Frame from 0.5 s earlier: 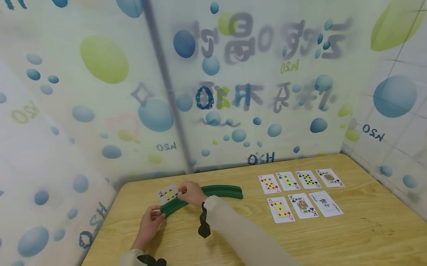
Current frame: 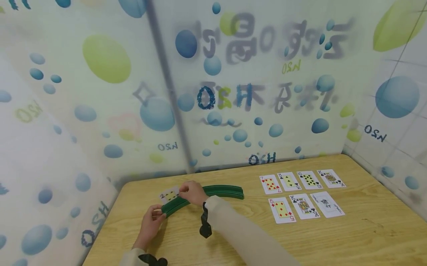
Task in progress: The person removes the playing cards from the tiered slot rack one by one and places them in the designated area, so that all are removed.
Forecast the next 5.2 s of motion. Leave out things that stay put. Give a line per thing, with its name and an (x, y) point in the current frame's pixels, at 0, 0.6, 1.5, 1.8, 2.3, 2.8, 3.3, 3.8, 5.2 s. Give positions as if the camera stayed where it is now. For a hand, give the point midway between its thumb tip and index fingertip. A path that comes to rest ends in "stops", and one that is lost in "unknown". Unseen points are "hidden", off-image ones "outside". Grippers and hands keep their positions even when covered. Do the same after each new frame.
four of spades playing card: (170, 196) (174, 193) (188, 191) (193, 189) (207, 180) (232, 170) (258, 163) (273, 162) (297, 168)
right hand: (175, 193) (179, 190) (188, 185) (193, 182) (209, 174) (234, 164) (260, 159) (278, 158) (300, 164)

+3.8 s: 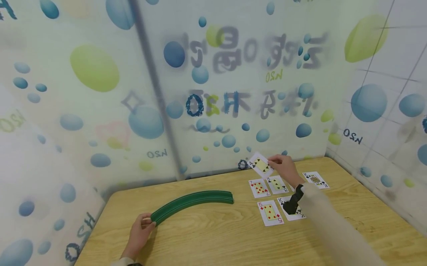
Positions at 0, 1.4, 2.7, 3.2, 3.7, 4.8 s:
four of spades playing card: (261, 165) (283, 171) (307, 182) (317, 187) (328, 191) (335, 203)
right hand: (265, 161) (286, 166) (312, 178) (323, 184) (335, 189) (343, 202)

